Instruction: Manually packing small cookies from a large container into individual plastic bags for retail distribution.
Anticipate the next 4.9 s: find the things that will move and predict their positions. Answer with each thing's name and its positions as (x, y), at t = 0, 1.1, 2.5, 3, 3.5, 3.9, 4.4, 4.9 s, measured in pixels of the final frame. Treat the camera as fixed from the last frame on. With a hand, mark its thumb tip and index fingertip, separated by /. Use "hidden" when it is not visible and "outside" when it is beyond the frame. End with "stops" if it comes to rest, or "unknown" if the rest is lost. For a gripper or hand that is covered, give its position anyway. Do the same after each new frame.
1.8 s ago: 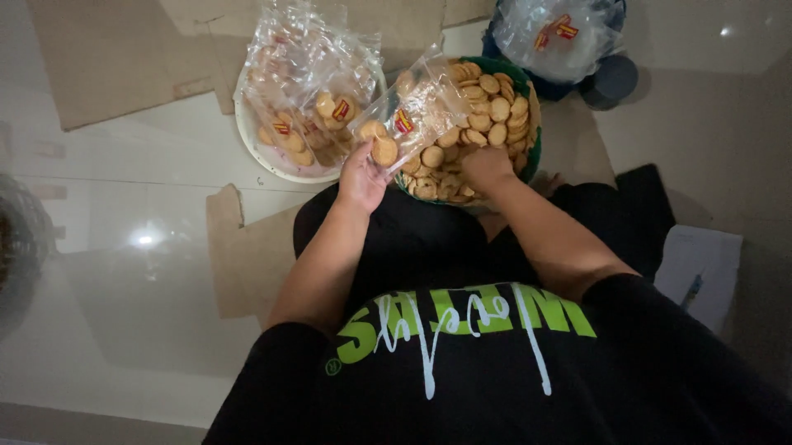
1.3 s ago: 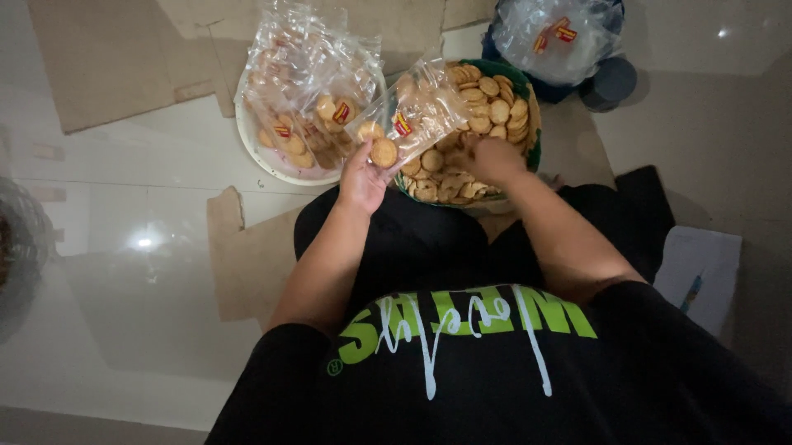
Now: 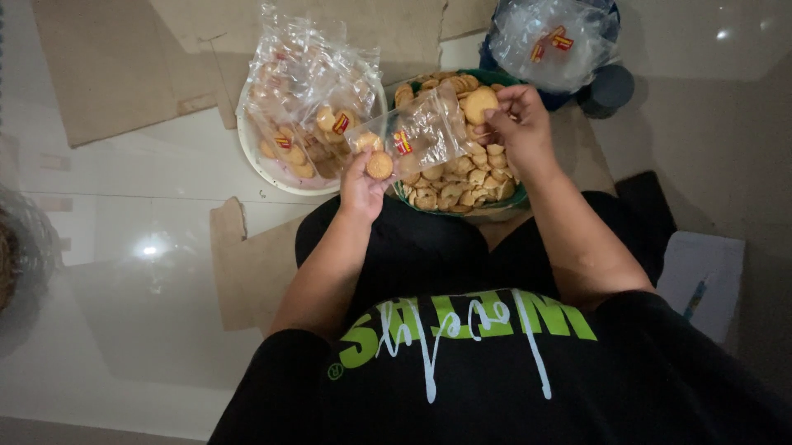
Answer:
clear plastic bag with red and yellow label: (410, 138) (411, 143) (417, 152) (417, 150) (426, 154) stops
round golden cookie: (480, 105) (471, 118) (450, 151) (438, 149) (433, 150) (427, 147) (415, 149) (411, 152)
left hand: (367, 148)/(364, 153) (374, 150)/(370, 149) (389, 156)/(387, 155) (390, 156)/(389, 155) (403, 162)/(397, 153) (400, 157)/(397, 145) (395, 151)/(398, 152) (386, 145)/(396, 152)
right hand: (490, 109)/(502, 93) (484, 117)/(489, 115) (453, 159)/(452, 138) (452, 161)/(455, 138) (464, 174)/(446, 164) (450, 170)/(450, 152) (454, 166)/(439, 145) (450, 171)/(431, 150)

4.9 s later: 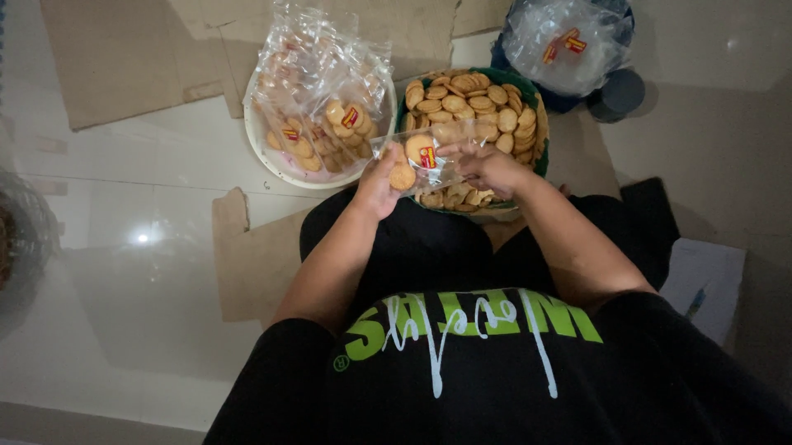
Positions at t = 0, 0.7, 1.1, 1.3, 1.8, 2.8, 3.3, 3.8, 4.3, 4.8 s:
clear plastic bag with red and yellow label: (431, 156) (430, 161) (429, 160) (419, 141) (405, 138) (415, 140) (418, 145) stops
round golden cookie: (420, 150) (417, 155) (413, 154) (399, 143) (384, 140) (396, 141) stops
round golden cookie: hidden hidden hidden hidden hidden (494, 111) (476, 124) (489, 120) (493, 113) (492, 120)
left hand: (396, 142)/(404, 149) (393, 144)/(406, 154) (413, 166)/(406, 158) (394, 153)/(394, 155) (372, 146)/(381, 152) (388, 147)/(388, 148) (398, 150)/(392, 148) stops
right hand: (458, 170)/(440, 149) (463, 179)/(442, 155) (466, 179)/(437, 151) (475, 139)/(470, 114) (469, 173)/(463, 143) (500, 115)/(515, 102) (481, 125)/(492, 110) (494, 118)/(502, 102) (500, 113)/(510, 97) (494, 120)/(506, 103)

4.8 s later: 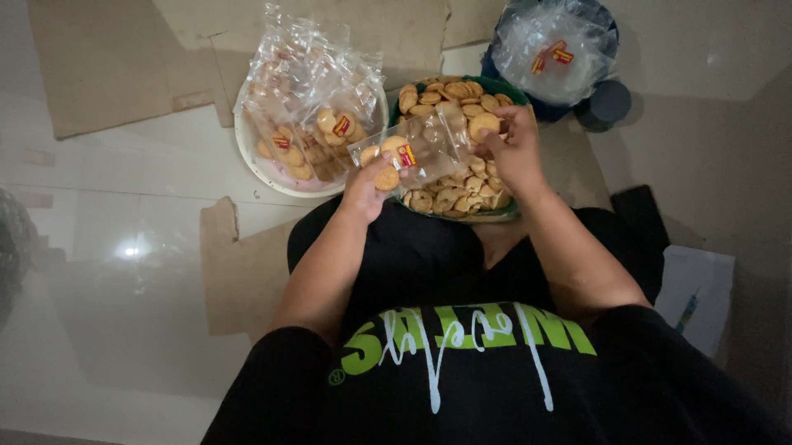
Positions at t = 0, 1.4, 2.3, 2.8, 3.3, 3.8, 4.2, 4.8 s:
clear plastic bag with red and yellow label: (412, 152) (421, 165) (423, 169) (422, 172) (423, 173) (421, 171) (404, 141) (405, 149)
round golden cookie: (395, 150) (407, 158) (410, 163) (409, 164) (410, 164) (407, 162) (380, 145) (385, 150)
round golden cookie: (484, 127) (441, 170) (434, 178) (423, 182) (415, 184) (409, 183) (389, 162) (395, 167)
left hand: (392, 155)/(388, 154) (407, 169)/(399, 161) (409, 175)/(401, 166) (408, 174)/(402, 170) (408, 173)/(402, 168) (405, 171)/(399, 163) (373, 151)/(375, 150) (376, 159)/(379, 156)
right hand: (486, 127)/(498, 111) (451, 180)/(446, 150) (451, 187)/(441, 165) (448, 185)/(439, 170) (449, 189)/(433, 172) (456, 196)/(431, 174) (493, 129)/(491, 125) (419, 198)/(428, 181)

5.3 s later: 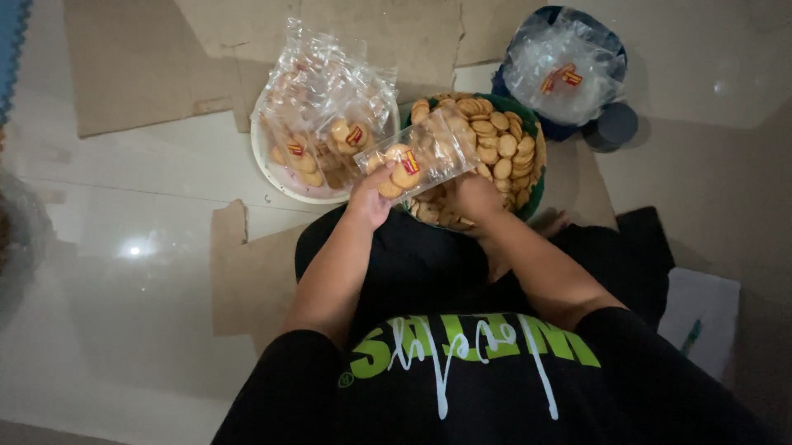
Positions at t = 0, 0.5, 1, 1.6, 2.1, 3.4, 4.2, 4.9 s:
clear plastic bag with red and yellow label: (417, 157) (416, 161) (419, 163) (420, 163) (423, 165) (430, 169) (434, 177) (437, 169)
round golden cookie: (397, 156) (400, 159) (403, 159) (404, 159) (407, 162) (413, 164) (422, 170) (422, 164)
round golden cookie: (406, 174) (406, 176) (409, 178) (410, 180) (411, 181) (417, 183) (426, 190) (426, 184)
round golden cookie: hidden (505, 152) (510, 142) (516, 139) (505, 138) (473, 163) (454, 184) (444, 168)
left hand: (392, 167)/(389, 162) (393, 166)/(394, 165) (397, 167)/(398, 164) (397, 168)/(397, 164) (401, 170)/(396, 162) (408, 172)/(402, 165) (425, 188)/(415, 167) (419, 181)/(412, 165)
right hand: (449, 192)/(460, 192) (507, 159)/(515, 146) (512, 143)/(517, 139) (523, 143)/(527, 134) (511, 142)/(525, 128) (484, 163)/(486, 151) (460, 192)/(463, 171) (466, 186)/(465, 167)

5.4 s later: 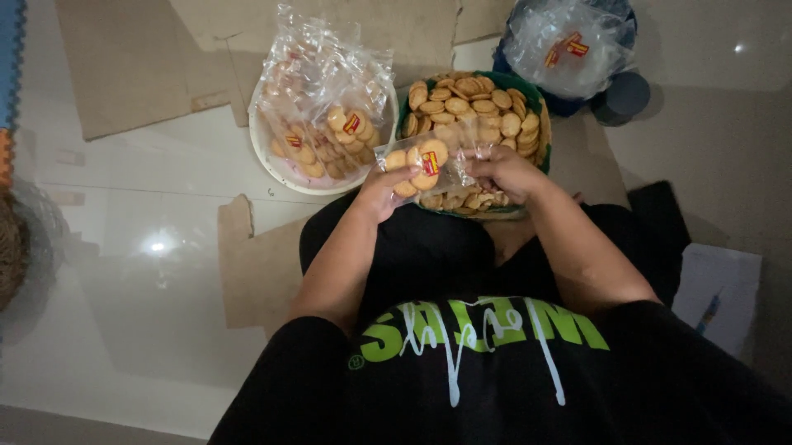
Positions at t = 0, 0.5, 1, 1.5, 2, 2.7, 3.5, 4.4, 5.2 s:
clear plastic bag with red and yellow label: (432, 159) (406, 136) (405, 138) (406, 140) (406, 144) (408, 147) (414, 153) (415, 154) (419, 159)
round golden cookie: (423, 177) (397, 160) (395, 161) (398, 164) (396, 166) (398, 168) (402, 174) (403, 175) (408, 177)
round golden cookie: (434, 152) (400, 134) (398, 134) (399, 136) (399, 140) (403, 144) (409, 149) (411, 149) (417, 152)
round golden cookie: hidden hidden hidden hidden hidden (487, 128) (489, 125) (486, 126) (473, 143)
left hand: (418, 175)/(411, 157) (384, 155)/(383, 152) (378, 154)/(381, 151) (380, 157)/(381, 151) (379, 159)/(382, 155) (385, 161)/(382, 153) (393, 165)/(388, 158) (394, 164)/(389, 157) (400, 168)/(393, 160)
right hand: (463, 168)/(457, 153) (518, 135)/(517, 126) (475, 176)/(476, 171) (464, 179)/(466, 166) (464, 177)/(462, 169) (496, 133)/(502, 126) (498, 130)/(495, 118) (493, 132)/(493, 120) (475, 145)/(485, 125)

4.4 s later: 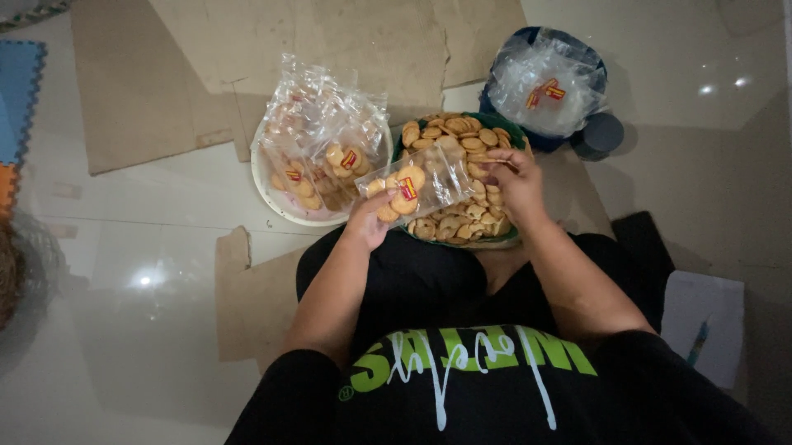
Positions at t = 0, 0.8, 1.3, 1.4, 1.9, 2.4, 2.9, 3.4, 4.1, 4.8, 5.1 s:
clear plastic bag with red and yellow label: (415, 183) (419, 188) (420, 190) (420, 191) (420, 191) (421, 192) (425, 195) (433, 192) (450, 227) (402, 190) (394, 182)
round golden cookie: (411, 178) (417, 182) (423, 184) (422, 185) (424, 184) (424, 183) (427, 187) (430, 183) hidden hidden hidden
round golden cookie: (484, 158) (472, 174) (450, 194) (445, 199) (445, 201) (437, 200) (436, 203) (443, 196) hidden hidden hidden
left hand: (394, 193)/(389, 186) (400, 196)/(394, 188) (405, 202)/(398, 190) (406, 201)/(398, 188) (407, 199)/(402, 188) (405, 198)/(399, 187) (405, 201)/(402, 191) (386, 179)/(403, 185) (445, 226)/(448, 221) (403, 188)/(402, 184) (393, 186)/(391, 183)
right hand: (491, 164)/(491, 152) (474, 176)/(483, 157) (455, 201)/(453, 176) (454, 202)/(452, 184) (458, 199)/(455, 185) (451, 200)/(453, 187) (453, 200)/(449, 189) (462, 203)/(456, 188) (471, 202)/(468, 194) (485, 200)/(489, 159) (493, 191)/(500, 163)

